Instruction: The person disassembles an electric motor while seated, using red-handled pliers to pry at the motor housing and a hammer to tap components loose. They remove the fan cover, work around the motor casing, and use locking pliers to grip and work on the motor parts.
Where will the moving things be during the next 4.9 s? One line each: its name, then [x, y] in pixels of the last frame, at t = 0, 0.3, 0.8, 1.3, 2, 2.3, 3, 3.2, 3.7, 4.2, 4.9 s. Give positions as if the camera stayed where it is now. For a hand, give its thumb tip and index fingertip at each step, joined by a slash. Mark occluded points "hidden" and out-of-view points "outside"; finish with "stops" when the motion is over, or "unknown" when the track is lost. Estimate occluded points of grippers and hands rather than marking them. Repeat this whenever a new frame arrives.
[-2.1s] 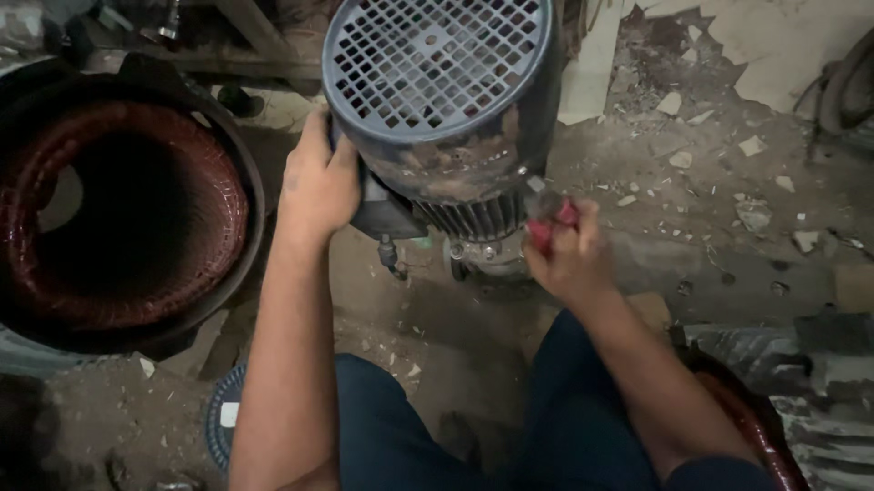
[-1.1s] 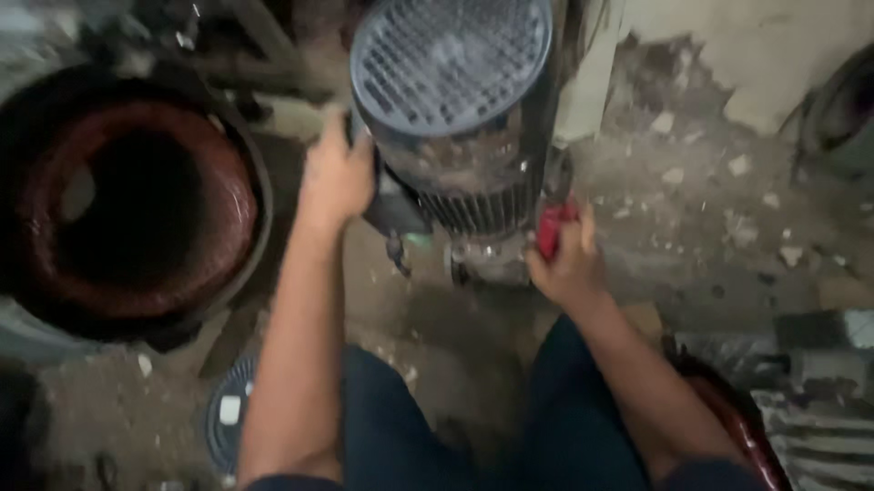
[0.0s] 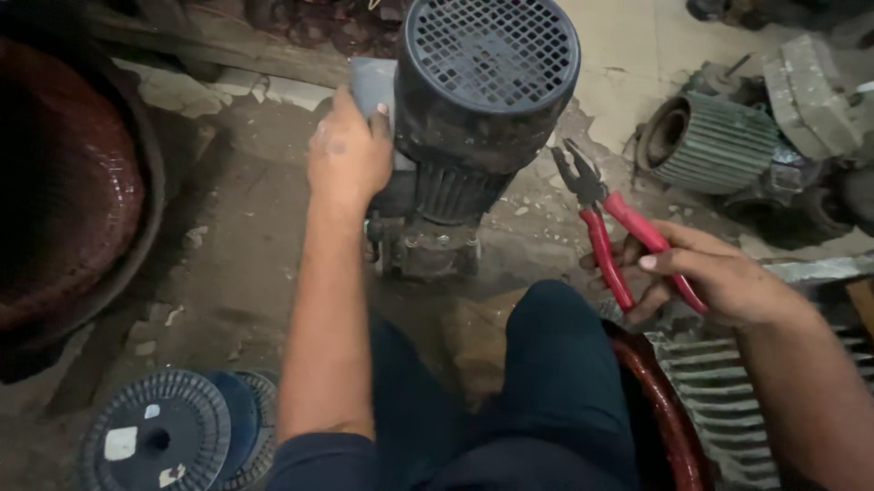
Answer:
red-handled pliers: [610, 220] [612, 229] [624, 227] [614, 255] [566, 299] [584, 261] [603, 221] [601, 217] [596, 215] [602, 217] [605, 223]
dark electric motor with grille fan cover: [467, 130] [476, 138] [478, 143] [481, 171] [478, 160] [465, 154] stops
left hand: [378, 109]/[343, 91] [385, 116]/[355, 103] [388, 123]/[350, 104] [393, 147]/[355, 126] [397, 150]/[364, 138] [386, 139]/[348, 113] [378, 128]/[345, 111] [379, 123]/[346, 102] stops
right hand: [645, 259]/[617, 244] [650, 273]/[622, 253] [673, 251]/[646, 236] [647, 276]/[614, 288] [580, 328]/[555, 311] [611, 284]/[586, 274] [624, 229]/[606, 221] [629, 223]/[603, 222] [619, 229]/[607, 226] [638, 224]/[620, 236] [637, 227]/[614, 248]

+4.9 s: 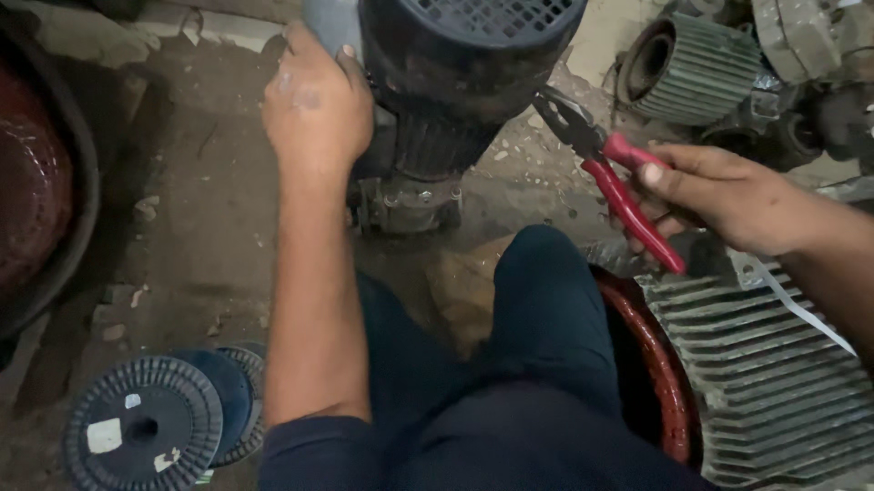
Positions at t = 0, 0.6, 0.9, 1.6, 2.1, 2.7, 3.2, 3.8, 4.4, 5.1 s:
red-handled pliers: [609, 164] [622, 156] [598, 190] [466, 217] [428, 157] [501, 172] [472, 167] [397, 156] [390, 163] [387, 168]
dark electric motor with grille fan cover: [451, 82] [455, 91] [454, 78] [383, 60] [365, 54] [371, 64] [362, 60] [359, 48] [341, 54] [341, 55]
left hand: [345, 49]/[299, 32] [349, 55]/[309, 45] [349, 45]/[309, 37] [265, 48]/[224, 21] [242, 41]/[210, 13] [237, 49]/[214, 33] [229, 53]/[202, 21] [223, 46]/[199, 10] [198, 55]/[192, 31] [200, 61]/[200, 33]
right hand: [647, 167]/[617, 190] [636, 202]/[651, 202] [619, 205]/[597, 194] [465, 253]/[452, 234] [461, 188]/[434, 198] [522, 215]/[489, 182] [458, 197]/[470, 152] [404, 181]/[375, 182] [432, 179]/[391, 199] [417, 183]/[362, 208]

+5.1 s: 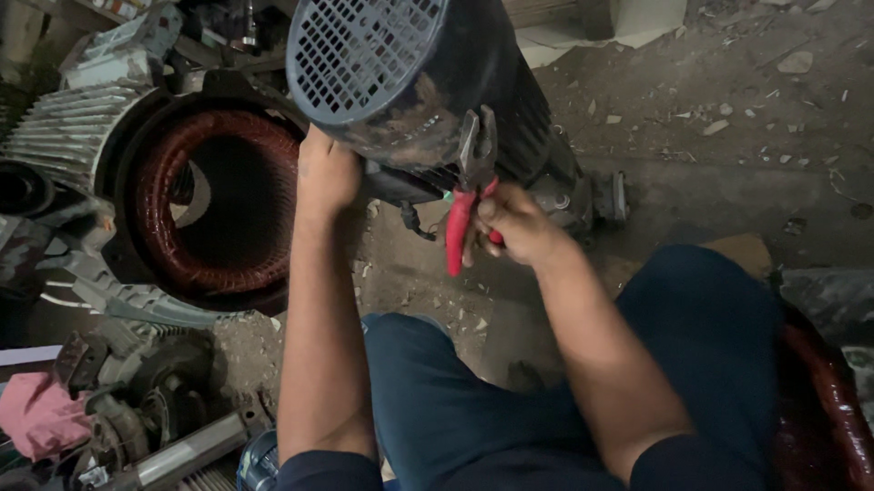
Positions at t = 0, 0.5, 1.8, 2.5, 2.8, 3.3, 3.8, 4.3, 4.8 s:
red-handled pliers: [472, 191] [478, 182] [642, 120] [710, 8] [531, 18] [489, 63] outside outside outside
dark electric motor with grille fan cover: [417, 98] [417, 103] [442, 99] [386, 101] [386, 88] [377, 64] stops
left hand: [343, 124]/[348, 101] [343, 123]/[346, 98] [368, 93]/[360, 85] [431, 99]/[414, 105] [458, 129]/[428, 108] [444, 128]/[453, 139] outside outside outside
right hand: [491, 206]/[459, 228] [486, 195]/[463, 222] [594, 172]/[620, 153] [667, 101]/[710, 62] [539, 90]/[570, 27] [508, 133]/[523, 48] outside outside outside

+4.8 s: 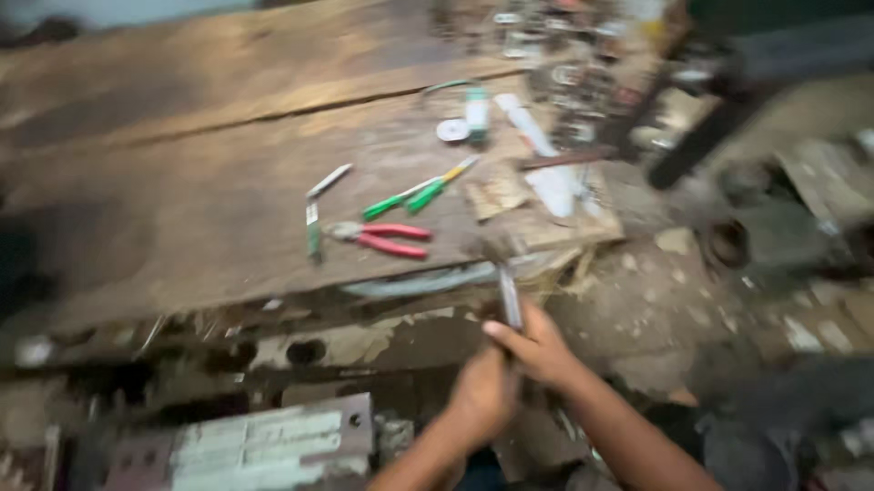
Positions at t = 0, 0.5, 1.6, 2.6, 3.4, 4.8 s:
ball-peen hammer: [508, 293] outside outside outside outside outside
left hand: [519, 370]/[510, 338] outside [756, 481]/[757, 476] [759, 488]/[763, 479] [751, 481]/[750, 476] [757, 486]/[755, 476]
right hand: [498, 329]/[502, 296] outside outside outside outside outside

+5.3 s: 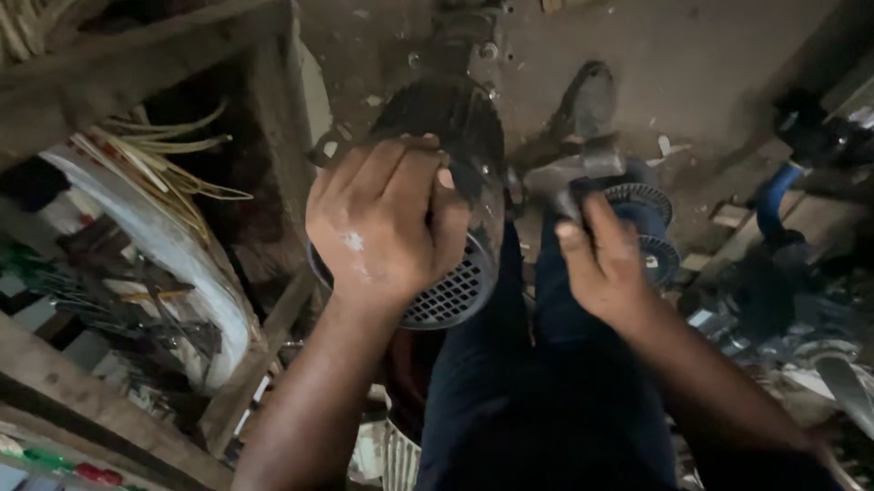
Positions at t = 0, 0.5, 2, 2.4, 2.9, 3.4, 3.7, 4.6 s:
ball-peen hammer: [579, 195] [577, 181] [588, 151] [575, 139] [568, 131] [607, 103] [569, 135] [583, 124]
left hand: [440, 176]/[430, 159] [442, 174]/[436, 157] [452, 166]/[442, 156] [411, 160]/[415, 122] [416, 161]/[421, 117] [421, 164]/[428, 115] stops
right hand: [563, 229]/[569, 215] [570, 213]/[569, 207] [600, 177]/[585, 176] [583, 165]/[582, 171] [585, 164]/[592, 166] [620, 132]/[610, 155] [593, 158]/[597, 163] [597, 156]/[594, 153]

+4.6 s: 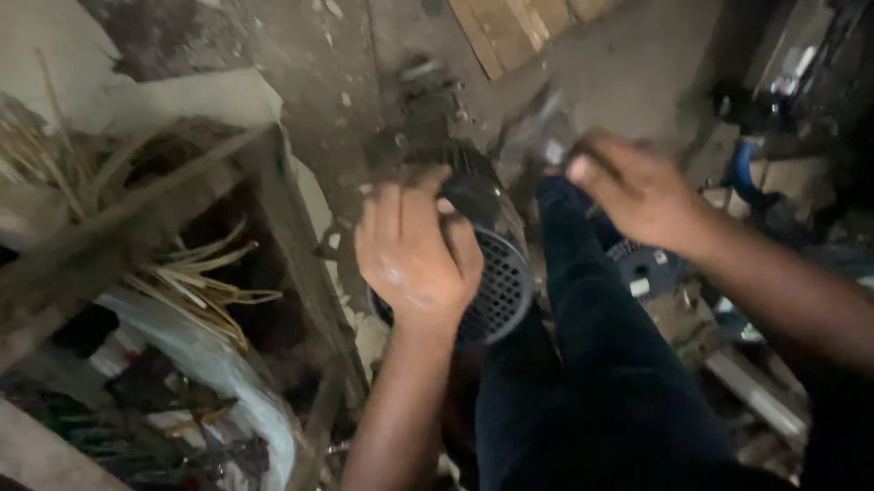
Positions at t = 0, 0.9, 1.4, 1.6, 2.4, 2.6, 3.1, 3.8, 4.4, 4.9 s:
ball-peen hammer: [553, 150] [561, 194] [544, 196] [575, 162] [528, 188] [551, 170] [555, 170] [549, 168] [550, 145] [531, 175]
dark electric motor with grille fan cover: [455, 232] [469, 218] [469, 221] [469, 223] [468, 225] [469, 220] [468, 224] [470, 226] [465, 252] [458, 246]
left hand: [444, 202]/[440, 163] [448, 204]/[438, 209] [447, 206]/[440, 213] [446, 206]/[438, 214] [436, 209]/[426, 213] [436, 210]/[429, 208] [436, 209]/[432, 209] [443, 206]/[434, 213] [443, 188]/[428, 198] [431, 189]/[420, 193]
right hand: [574, 171]/[570, 170] [569, 223]/[555, 219] [565, 222]/[561, 219] [573, 206]/[569, 204] [547, 210]/[550, 210] [565, 192]/[557, 179] [568, 190]/[555, 182] [552, 200]/[550, 191] [565, 171]/[560, 169] [542, 201]/[537, 196]

